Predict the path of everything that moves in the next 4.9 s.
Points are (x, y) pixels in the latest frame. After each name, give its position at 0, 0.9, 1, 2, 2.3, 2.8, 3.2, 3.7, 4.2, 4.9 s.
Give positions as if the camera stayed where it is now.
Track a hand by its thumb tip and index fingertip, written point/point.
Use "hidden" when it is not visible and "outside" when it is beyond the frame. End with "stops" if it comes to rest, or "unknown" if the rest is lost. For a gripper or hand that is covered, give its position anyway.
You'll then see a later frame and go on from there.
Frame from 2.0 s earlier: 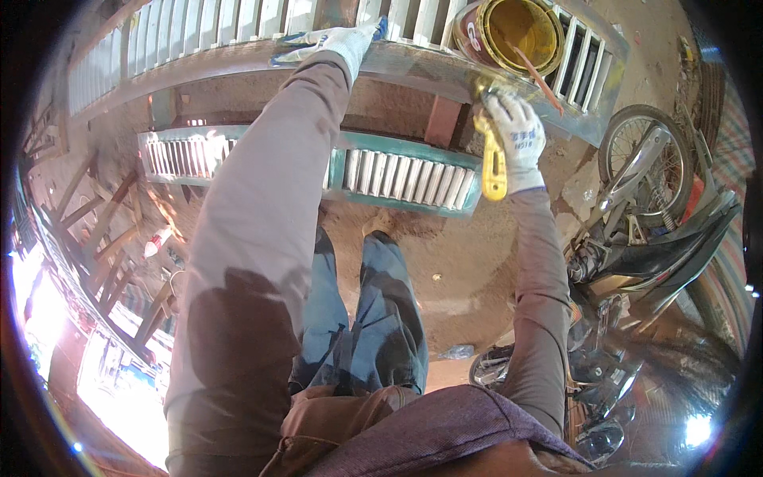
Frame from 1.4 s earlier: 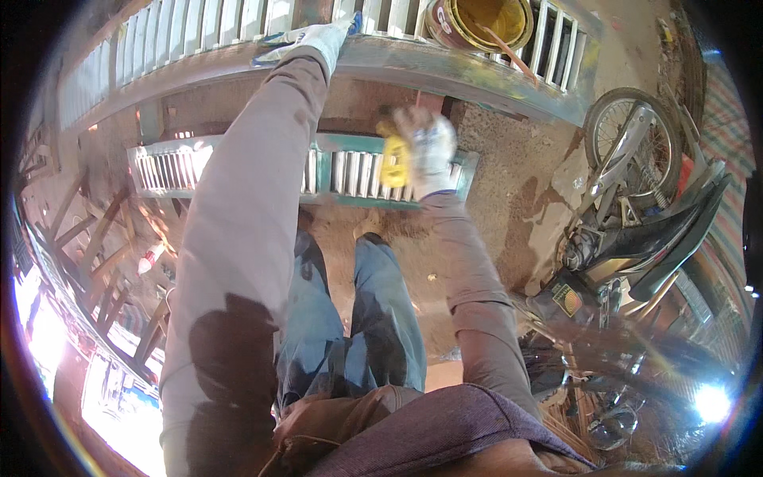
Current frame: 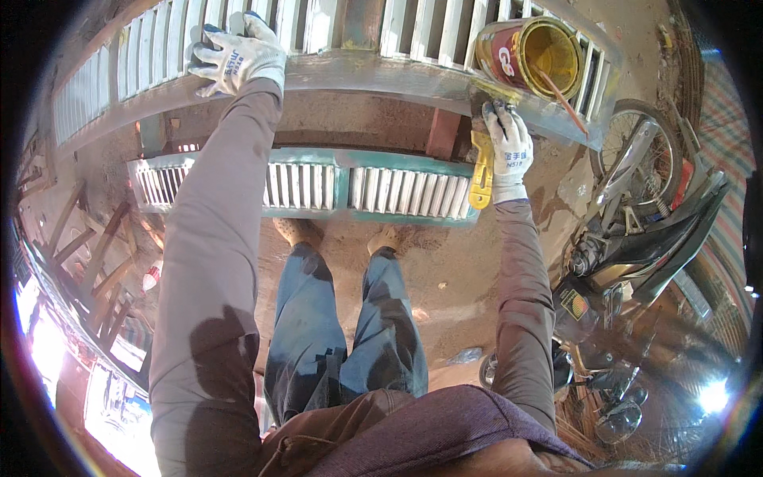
yellow-handled putty knife: (482, 151) (491, 183) (506, 176) (480, 188) (494, 154) (471, 146) (483, 156) (423, 201) (433, 167) (487, 169)
right hand: (491, 128)/(485, 114) (480, 155)/(486, 135) (499, 150)/(507, 131) (473, 156)/(475, 138) (494, 130)/(493, 114) (461, 118)/(462, 96) (476, 129)/(474, 108) (427, 177)/(419, 157) (439, 142)/(429, 122) (477, 145)/(477, 127)

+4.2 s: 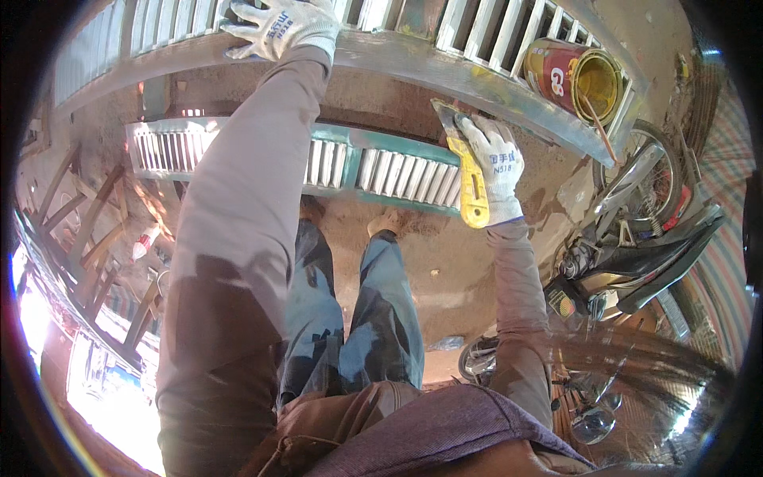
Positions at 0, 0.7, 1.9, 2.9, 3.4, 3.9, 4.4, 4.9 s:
yellow-handled putty knife: (465, 162) (515, 173) (449, 173) (500, 129) (466, 170) (457, 143) (486, 153) (448, 130)
right hand: (474, 139)/(468, 118) (509, 148)/(513, 131) (449, 143)/(449, 127) (492, 105)/(492, 81) (461, 142)/(463, 124) (465, 120)/(450, 95) (491, 132)/(498, 112) (467, 114)/(477, 98)

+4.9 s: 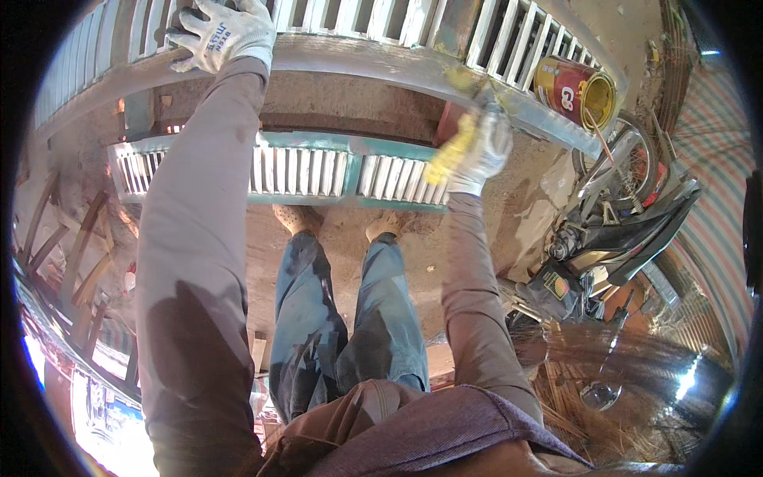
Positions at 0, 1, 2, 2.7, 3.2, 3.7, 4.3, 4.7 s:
yellow-handled putty knife: (463, 137) (420, 142) (428, 156) (455, 136) (445, 145) (464, 133) (434, 133) (427, 126)
right hand: (479, 122)/(488, 107) (419, 132)/(419, 110) (430, 136)/(431, 114) (460, 118)/(467, 97) (449, 128)/(455, 107) (463, 118)/(471, 106) (440, 109)/(435, 84) (435, 106)/(434, 80)

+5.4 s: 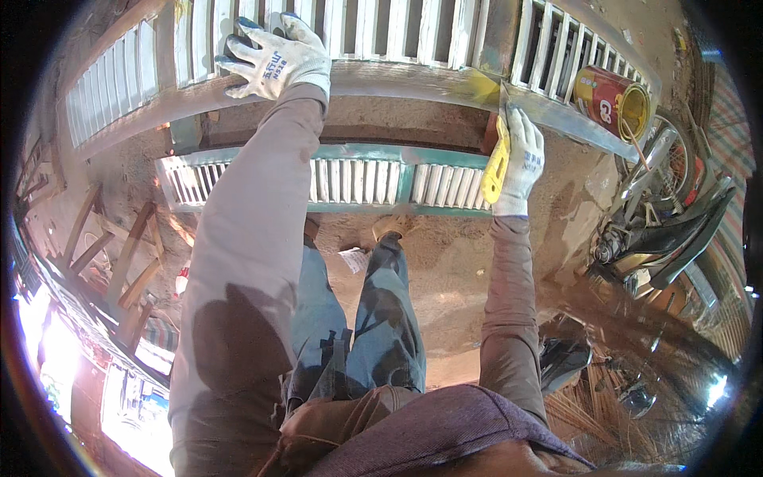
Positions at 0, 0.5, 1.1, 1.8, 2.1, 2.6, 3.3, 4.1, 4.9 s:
yellow-handled putty knife: (501, 143) (501, 135) (411, 164) (475, 144) (450, 116) (473, 161) (459, 158) (425, 198) (409, 271)
red can of yellow putty: (612, 103) (612, 103) (612, 103) (612, 103) (612, 103) (612, 103) (612, 103) (612, 103) outside
wooden stirring stick: (634, 142) (634, 142) (634, 142) (634, 142) (634, 142) (634, 142) (634, 142) (634, 142) (415, 23)
left hand: (290, 20)/(236, 25) (291, 18)/(238, 23) (290, 15)/(236, 25) (278, 21)/(227, 28) (275, 27)/(226, 33) (267, 49)/(222, 56) (260, 51)/(218, 53) (592, 144)/(581, 90) outside
right hand: (495, 130)/(510, 109) (503, 125)/(508, 105) (418, 147)/(418, 123) (478, 138)/(495, 111) (474, 112)/(486, 87) (475, 145)/(492, 130) (468, 138)/(478, 119) (447, 158)/(460, 145) (389, 253)/(401, 247)

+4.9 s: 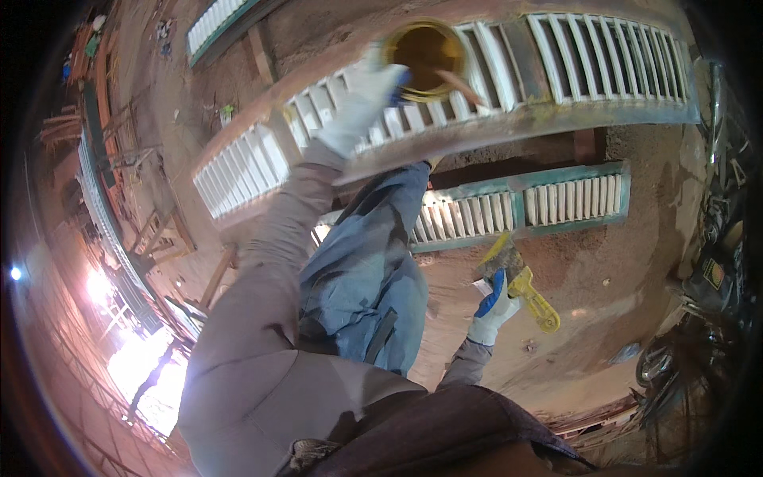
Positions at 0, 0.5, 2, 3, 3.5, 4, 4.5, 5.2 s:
yellow-handled putty knife: (521, 284) (509, 335) (362, 176) (500, 165) (529, 165) (439, 179) (374, 208) (463, 188)
red can of yellow putty: (421, 62) (300, 137) stops
wooden stirring stick: (460, 86) (325, 140) (246, 175) (263, 150) stops
left hand: (399, 66)/(388, 48) (311, 145)/(280, 118) (239, 184)/(235, 170) (273, 144)/(247, 139) (302, 149)/(293, 139) (305, 150)/(299, 141) (303, 153)/(298, 145) (298, 159)/(295, 154)
right hand: (501, 271)/(513, 264) (491, 324)/(501, 317) (330, 176)/(345, 163) (504, 164)/(513, 146) (528, 157)/(532, 137) (448, 169)/(449, 150) (373, 196)/(373, 179) (465, 176)/(463, 158)

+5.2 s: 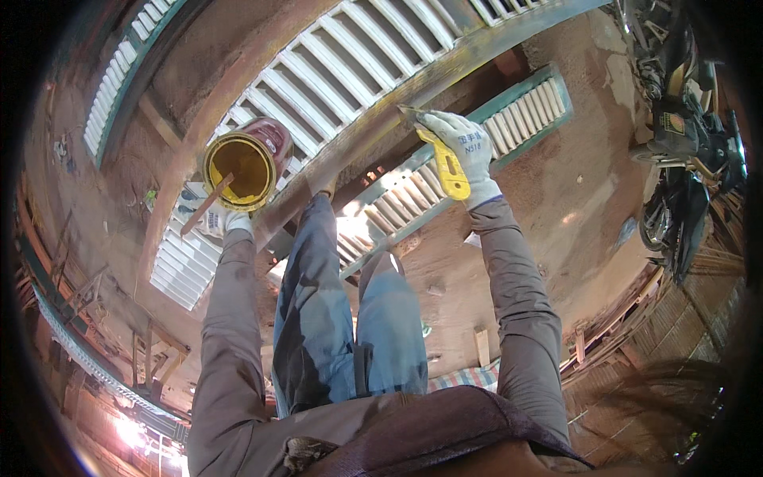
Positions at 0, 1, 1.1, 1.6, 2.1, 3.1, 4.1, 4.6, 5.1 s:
yellow-handled putty knife: (436, 148) (463, 168) (466, 160) (418, 200) (439, 134) (298, 265) (418, 199) (383, 202) (402, 173)
left hand: (244, 206)/(238, 202) (246, 199)/(242, 196) (246, 198)/(243, 195) (245, 201)/(243, 199) (248, 188)/(242, 185) (254, 177)/(239, 175) (195, 220)/(172, 230) (197, 216)/(172, 225) (198, 225)/(175, 233)
right hand: (433, 134)/(424, 117) (450, 145)/(441, 134) (455, 137)/(446, 128) (415, 173)/(407, 157) (440, 123)/(435, 103) (303, 248)/(294, 225) (407, 184)/(406, 168) (367, 185)/(357, 175) (388, 163)/(394, 147)

